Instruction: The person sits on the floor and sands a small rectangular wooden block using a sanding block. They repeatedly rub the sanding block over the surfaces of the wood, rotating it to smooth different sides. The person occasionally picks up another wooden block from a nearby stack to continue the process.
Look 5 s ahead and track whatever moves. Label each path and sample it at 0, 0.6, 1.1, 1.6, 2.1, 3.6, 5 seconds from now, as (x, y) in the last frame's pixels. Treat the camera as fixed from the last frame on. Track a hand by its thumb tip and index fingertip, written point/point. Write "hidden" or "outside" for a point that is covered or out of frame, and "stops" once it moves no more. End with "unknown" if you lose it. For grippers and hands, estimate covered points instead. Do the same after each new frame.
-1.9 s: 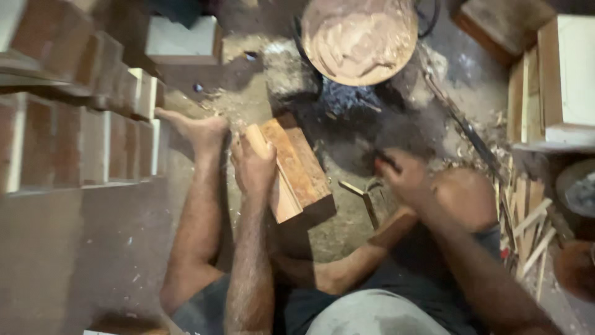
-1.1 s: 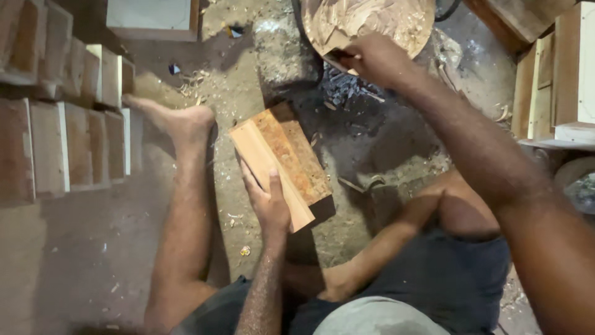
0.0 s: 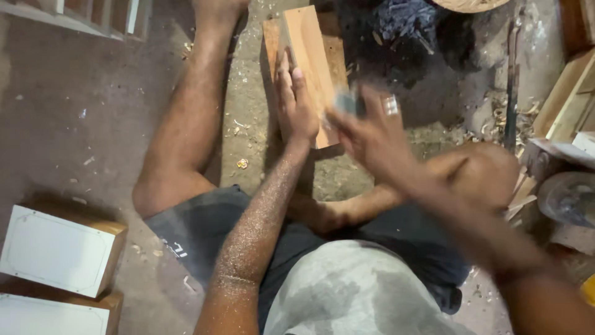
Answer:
small wooden box: (307, 76) (336, 73) (324, 87) (330, 76) (323, 89) (312, 56) (326, 76)
flat metal scraper: (348, 104) (410, 105) (355, 61) (359, 103) (460, 39) (348, 80) outside
left hand: (298, 75)/(288, 54) (333, 91)/(321, 65) (320, 97)/(306, 84) (316, 84)/(308, 72) (332, 55)/(311, 22) (318, 96)/(291, 68) (323, 81)/(308, 63)
right hand: (337, 134)/(328, 112) (417, 117)/(404, 99) (359, 90)/(351, 58) (350, 132)/(344, 109) (452, 58)/(451, 39) (339, 117)/(330, 91) (371, 25)/outside

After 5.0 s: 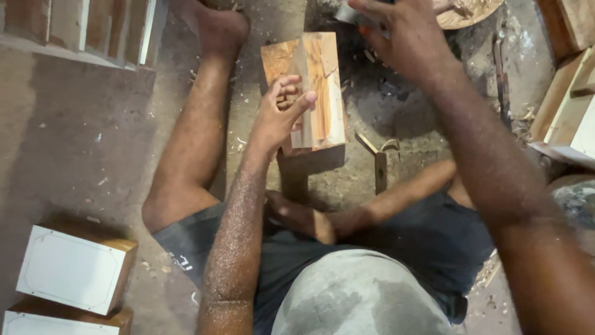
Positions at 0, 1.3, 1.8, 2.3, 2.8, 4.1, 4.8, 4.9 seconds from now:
small wooden box: (315, 91) (316, 87) (323, 82) (307, 94) (303, 100) (320, 103) (299, 108) (304, 110)
flat metal scraper: (353, 13) (349, 104) (381, 147) (374, 118) (336, 23) (358, 182) (362, 106) (354, 106)
left hand: (312, 96)/(298, 79) (328, 146)/(295, 116) (329, 137)/(295, 109) (322, 81)/(280, 75) (281, 83)/(280, 79) (292, 77)/(284, 49) (301, 109)/(279, 99) (297, 109)/(286, 98)
right hand: (355, 42)/(344, 17) (361, 127)/(349, 114) (381, 179)/(381, 154) (393, 131)/(379, 107) (336, 53)/(329, 23) (357, 198)/(350, 182) (372, 130)/(366, 99) (350, 123)/(349, 89)

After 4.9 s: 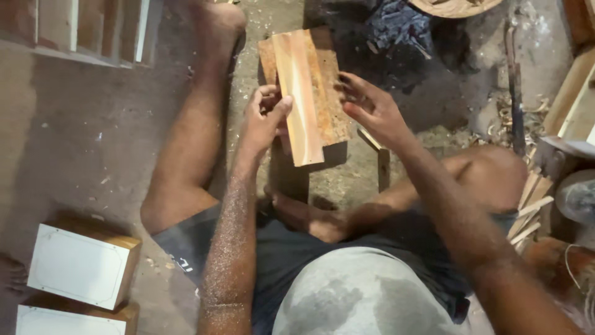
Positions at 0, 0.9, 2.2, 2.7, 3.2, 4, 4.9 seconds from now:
small wooden box: (297, 98) (285, 84) (297, 73) (289, 59) (309, 88) (304, 89) (301, 87)
flat metal scraper: (346, 91) (345, 126) (311, 40) (321, 86) (367, 111) (334, 15) (327, 50)
left hand: (290, 97)/(280, 87) (297, 48)/(234, 22) (289, 101)/(276, 78) (284, 88)/(267, 69) (289, 76)/(293, 58) (300, 100)/(284, 78) (302, 91)/(284, 72)
right hand: (343, 108)/(340, 74) (351, 152)/(346, 132) (331, 61)/(314, 34) (316, 119)/(304, 94) (369, 124)/(366, 105) (344, 57)/(328, 29) (325, 79)/(319, 55)

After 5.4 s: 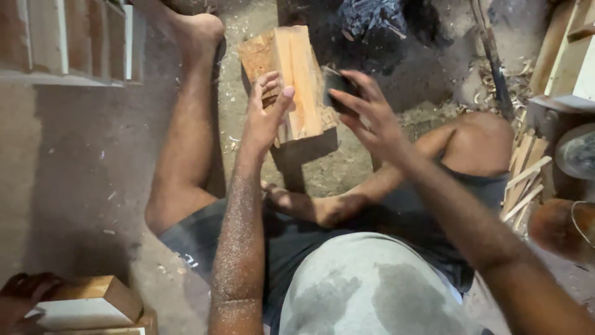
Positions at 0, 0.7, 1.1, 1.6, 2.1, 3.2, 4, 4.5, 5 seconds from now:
small wooden box: (296, 84) (283, 86) (284, 97) (293, 106) (298, 88) (298, 88) (298, 93) (302, 87) (307, 88)
flat metal scraper: (338, 91) (377, 124) (418, 7) outside (332, 46) (319, 118) (324, 150) (368, 60) outside
left hand: (291, 90)/(276, 73) (308, 130)/(267, 103) (248, 105)/(244, 99) (261, 108)/(255, 94) (254, 85)/(242, 74) (237, 79)/(226, 69) (250, 84)/(234, 77) (274, 91)/(259, 72) (260, 82)/(246, 66)
right hand: (340, 115)/(333, 91) (378, 132)/(376, 115) (427, 19)/(431, 14) outside (350, 59)/(339, 43) (332, 134)/(319, 125) (319, 156)/(313, 147) outside outside

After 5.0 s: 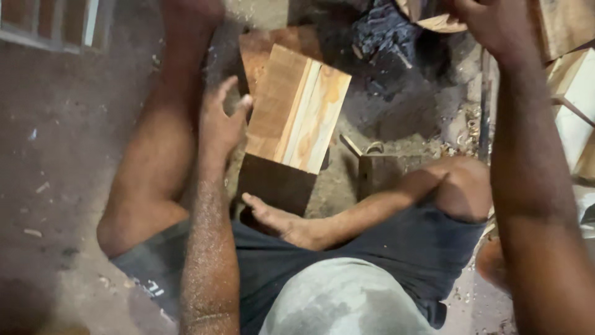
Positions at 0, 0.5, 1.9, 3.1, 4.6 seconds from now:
flat metal scraper: (435, 9) (326, 77) (322, 139) (305, 90) (297, 169)
left hand: (249, 101)/(234, 79) (234, 96)/(219, 77) (235, 94)/(217, 77) (235, 95)/(219, 80) (253, 108)/(244, 100)
right hand: outside (330, 89)/(325, 75) (318, 130)/(314, 127) (308, 110)/(300, 105) (289, 157)/(283, 149)

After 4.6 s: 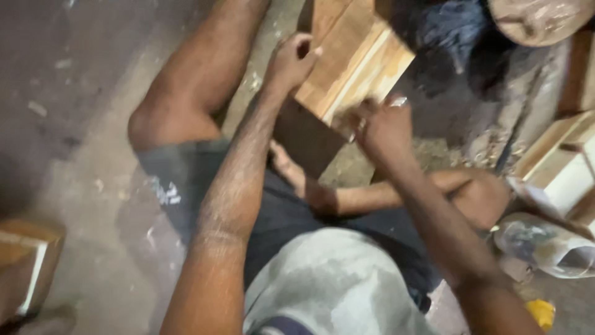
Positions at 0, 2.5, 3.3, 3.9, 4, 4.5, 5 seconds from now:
small wooden box: (353, 71) outside outside hidden hidden hidden hidden
flat metal scraper: (350, 121) hidden hidden (428, 106) (479, 103) outside outside
small wooden box with white panel: hidden outside outside (359, 38) (378, 33) (395, 28) (397, 20)
left hand: (315, 43)/(305, 32) (20, 86)/(13, 69) outside outside outside (426, 48)/outside (411, 17)/outside
right hand: (345, 106)/(342, 95) (458, 24)/(440, 34) (419, 104)/(401, 115) (442, 114)/(435, 111) (480, 108)/(479, 100) outside outside

